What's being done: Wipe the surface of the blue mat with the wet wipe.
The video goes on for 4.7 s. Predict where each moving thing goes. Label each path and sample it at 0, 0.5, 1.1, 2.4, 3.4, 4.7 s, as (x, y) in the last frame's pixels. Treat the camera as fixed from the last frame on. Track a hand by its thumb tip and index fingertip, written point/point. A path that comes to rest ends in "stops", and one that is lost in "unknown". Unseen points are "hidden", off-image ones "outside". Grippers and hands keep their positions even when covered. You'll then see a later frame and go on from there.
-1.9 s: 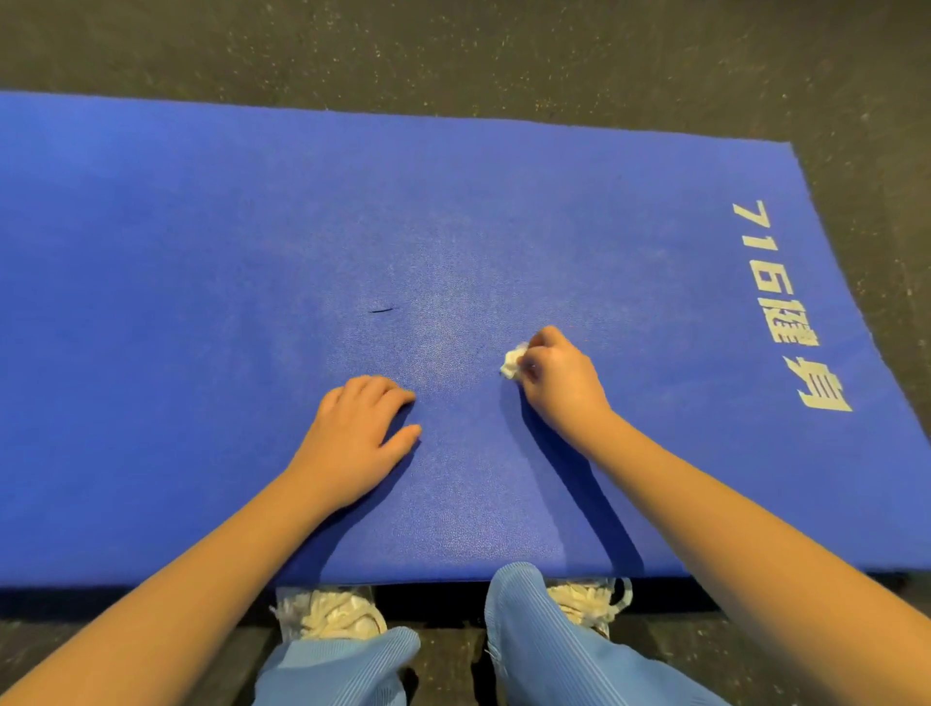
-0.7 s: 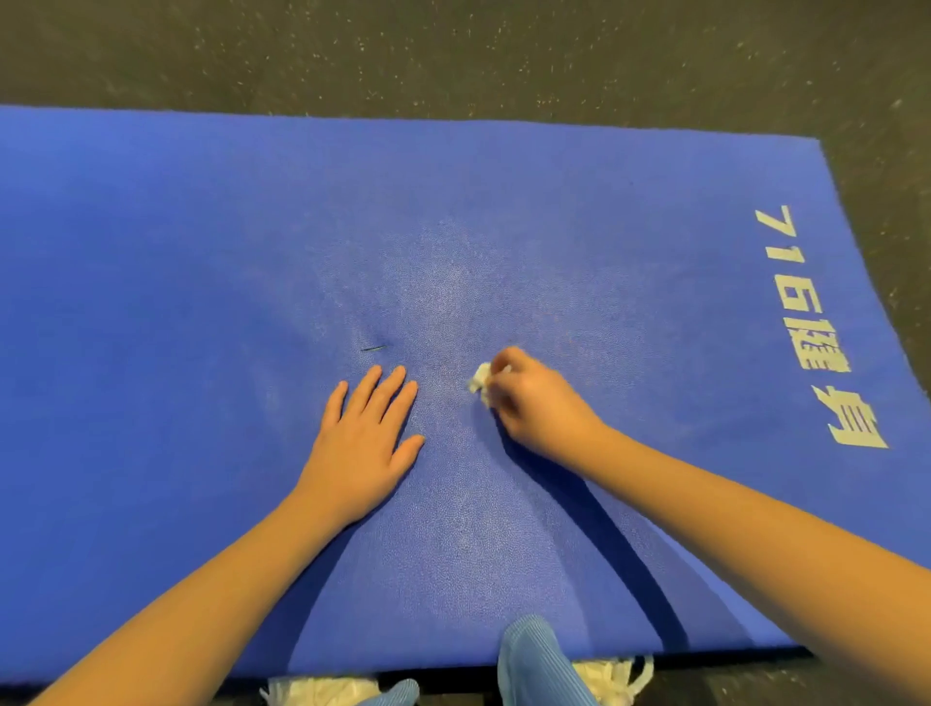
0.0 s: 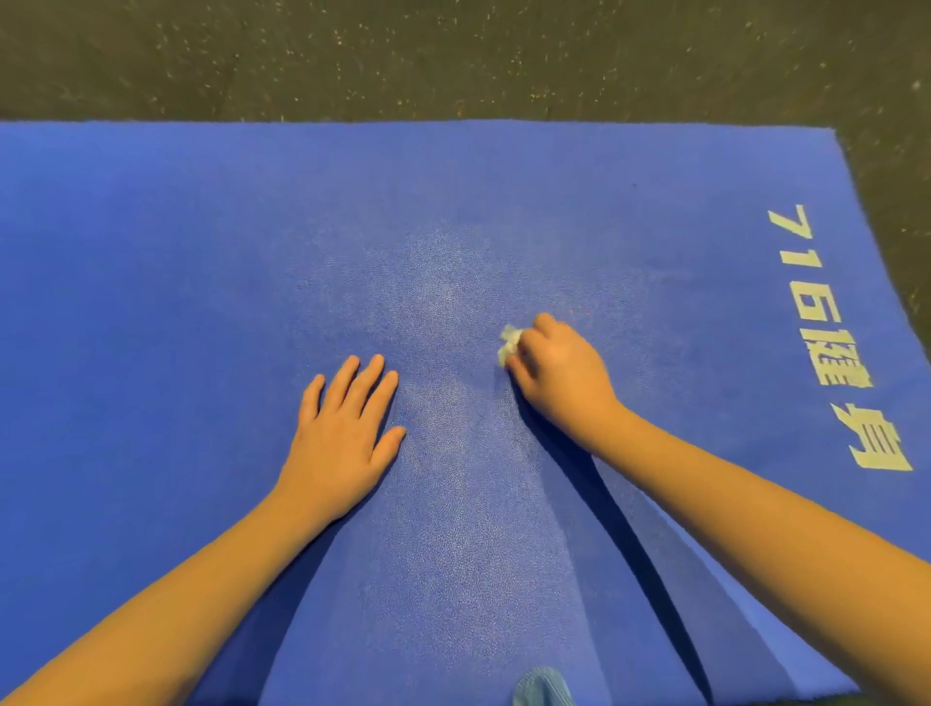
crumpled white wet wipe: (509, 344) (509, 349) (540, 253) (502, 161) (447, 130) (455, 253)
left hand: (398, 428)/(384, 384) (405, 394)/(396, 353) (390, 304)/(375, 272) (375, 292)/(374, 261) (370, 289)/(372, 263) (374, 298)/(366, 275)
right hand: (509, 351)/(528, 361) (509, 358)/(518, 361) (545, 252)/(553, 259) (511, 169)/(515, 182) (465, 123)/(471, 137) (458, 259)/(477, 266)

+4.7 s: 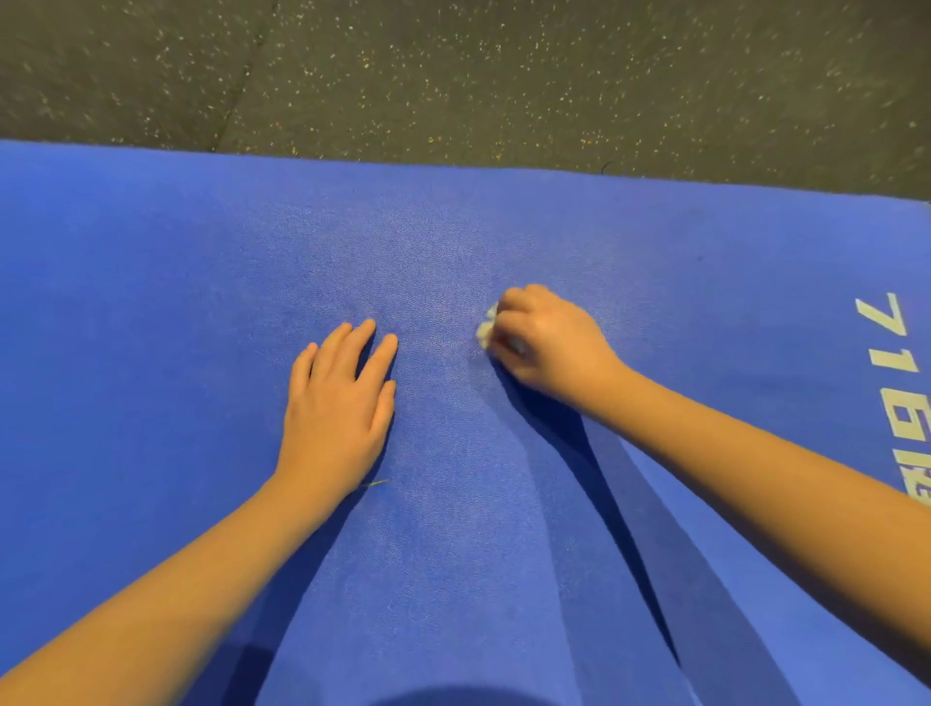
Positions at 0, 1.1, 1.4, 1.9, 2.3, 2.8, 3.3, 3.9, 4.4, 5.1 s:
crumpled white wet wipe: (487, 329) (480, 489) (471, 559) (510, 585) (489, 661) outside outside (428, 684) outside outside
blue gym mat: (444, 429) (444, 429) (444, 429) (444, 429) (444, 429) (444, 429) (444, 429) (444, 429) (444, 429) (421, 420)
left hand: (387, 382)/(379, 346) (396, 507)/(377, 450) (373, 592)/(357, 528) (357, 694)/(348, 556) outside/(326, 626) outside/(324, 627) outside/(324, 626) outside/(330, 627) outside outside
right hand: (490, 337)/(512, 346) (495, 509)/(508, 510) (491, 576)/(506, 589) (515, 595)/(541, 630) (498, 661)/(520, 686) outside outside (435, 692)/(442, 701) outside outside

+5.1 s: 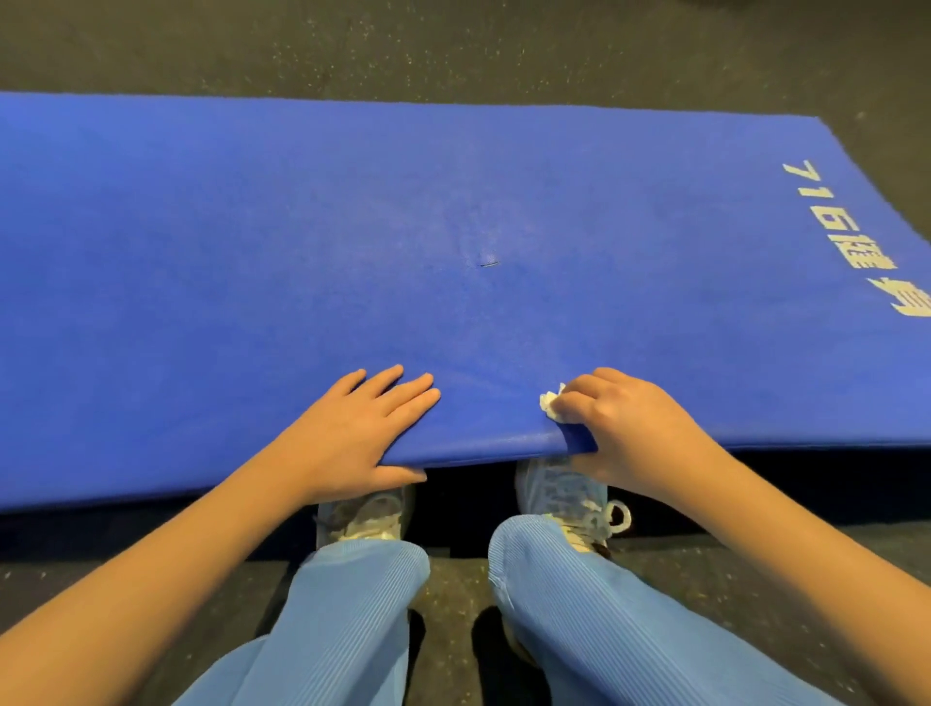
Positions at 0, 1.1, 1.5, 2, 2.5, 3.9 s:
crumpled white wet wipe: (553, 403) (559, 414) (539, 383) (538, 350) (501, 355) (514, 281)
blue gym mat: (451, 280) (472, 313) stops
left hand: (428, 461)/(420, 401) (450, 443)/(449, 390) (450, 441)/(450, 395) (431, 383)/(424, 346) (429, 386)/(421, 358) (417, 348)/(409, 327)
right hand: (589, 471)/(567, 432) (564, 413)/(567, 428) (549, 388)/(563, 403) (545, 357)/(548, 368) (508, 370)/(514, 376) (520, 287)/(531, 291)

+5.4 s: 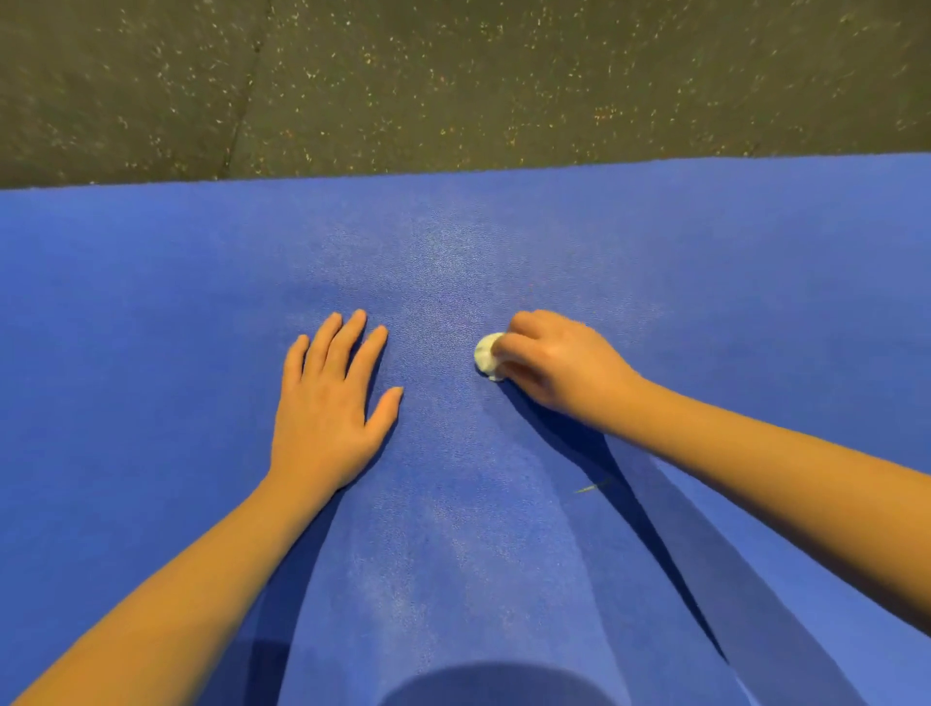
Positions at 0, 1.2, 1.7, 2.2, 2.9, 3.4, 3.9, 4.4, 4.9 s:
crumpled white wet wipe: (489, 355) (420, 213) (407, 255) (422, 313) (448, 429) (469, 446) (453, 622) (472, 697) (458, 689)
left hand: (394, 383)/(373, 332) (384, 381)/(373, 333) (386, 381)/(374, 335) (366, 423)/(354, 372) (373, 512)/(355, 451) (371, 538)/(349, 467) (354, 623)/(333, 538) outside/(323, 591) outside/(304, 649)
right hand: (503, 366)/(512, 367) (425, 210)/(429, 197) (409, 249)/(431, 263) (430, 308)/(457, 314) (467, 439)/(471, 441) (486, 459)/(496, 461) (461, 637)/(481, 629) (474, 696)/(493, 675) (459, 693)/(493, 679)

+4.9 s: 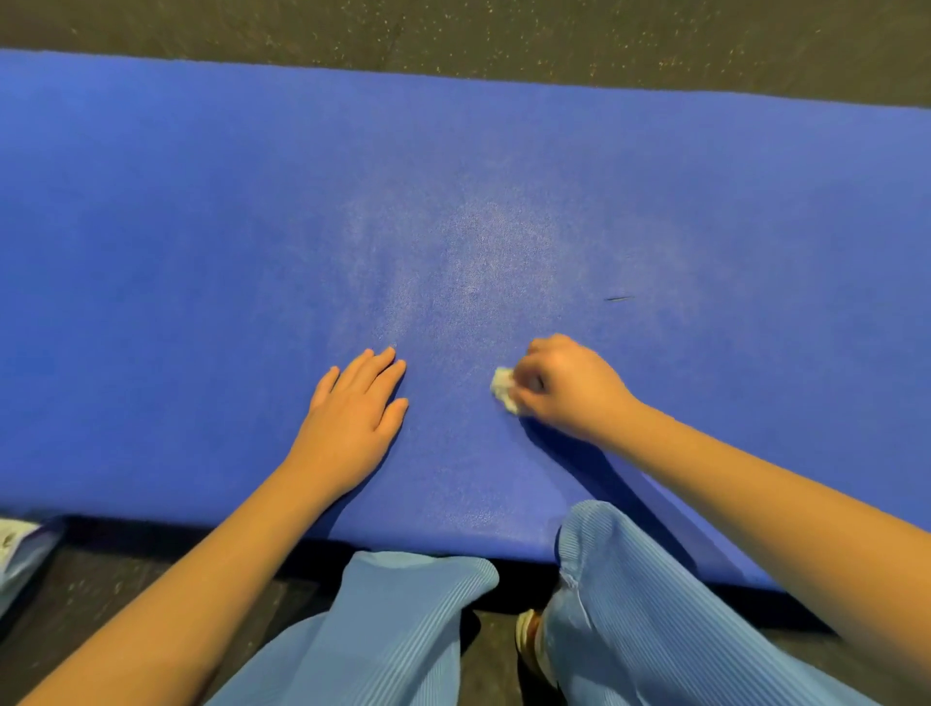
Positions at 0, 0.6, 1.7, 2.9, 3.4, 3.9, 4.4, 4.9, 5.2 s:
crumpled white wet wipe: (505, 389) (466, 432) (394, 476) (568, 403) (636, 509) (553, 500) (536, 447) (547, 368) (546, 344)
blue gym mat: (458, 313) (458, 313) (458, 313) (477, 259) (516, 307) (497, 316) stops
left hand: (405, 398)/(399, 357) (395, 406)/(397, 362) (317, 534)/(340, 419) (431, 457)/(452, 400) (510, 520)/(516, 474) (463, 454)/(471, 395) (455, 444)/(469, 396) (436, 395)/(432, 352) (434, 395)/(430, 355)
right hand: (506, 385)/(529, 393) (466, 426)/(479, 431) (409, 482)/(398, 493) (614, 477)/(582, 429) (651, 578)/(618, 504) (550, 511)/(557, 516) (539, 452)/(546, 457) (552, 388)/(557, 396) (558, 354)/(568, 363)

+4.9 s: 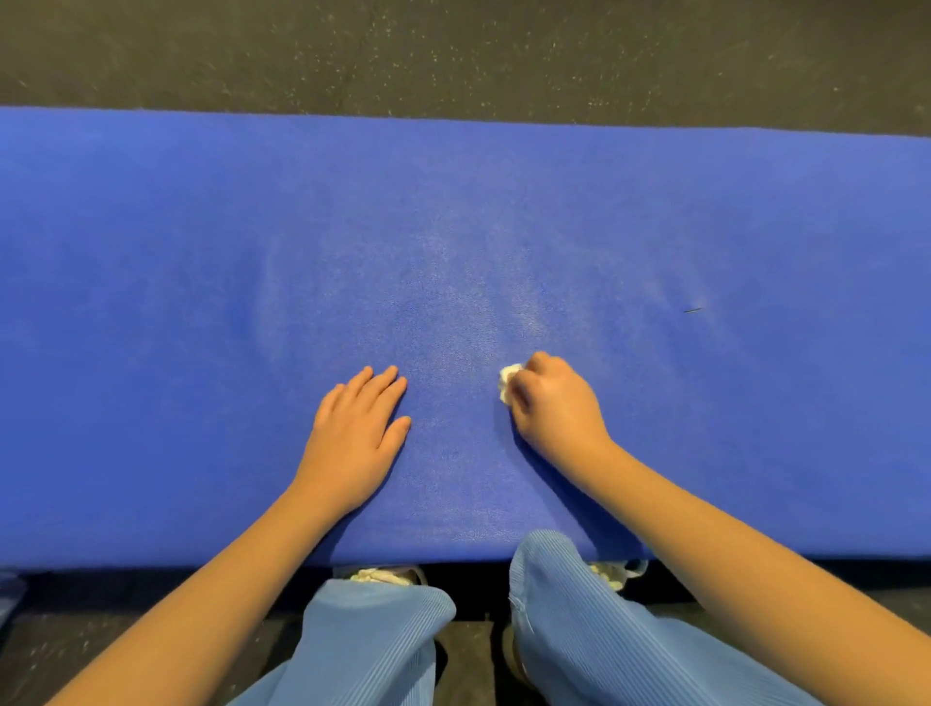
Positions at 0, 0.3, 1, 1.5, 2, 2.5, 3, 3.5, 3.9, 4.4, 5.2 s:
crumpled white wet wipe: (509, 383) (508, 361) (521, 346) (540, 308) (501, 327) (512, 302) (517, 253) (502, 228) (495, 192) (485, 173) (419, 155)
left hand: (407, 416)/(401, 375) (406, 416)/(400, 379) (412, 393)/(402, 366) (410, 397)/(400, 378) (418, 362)/(406, 338) (418, 351)/(406, 323) (415, 318)/(402, 296) (412, 260)/(397, 237) stops
right hand: (516, 401)/(520, 408) (519, 369)/(528, 377) (530, 346)/(550, 356) (553, 306)/(561, 316) (505, 339)/(522, 345) (522, 307)/(533, 310) (526, 250)/(531, 253) (512, 235)/(516, 241) (505, 192)/(512, 198) (496, 176)/(495, 173) (436, 157)/(433, 163)

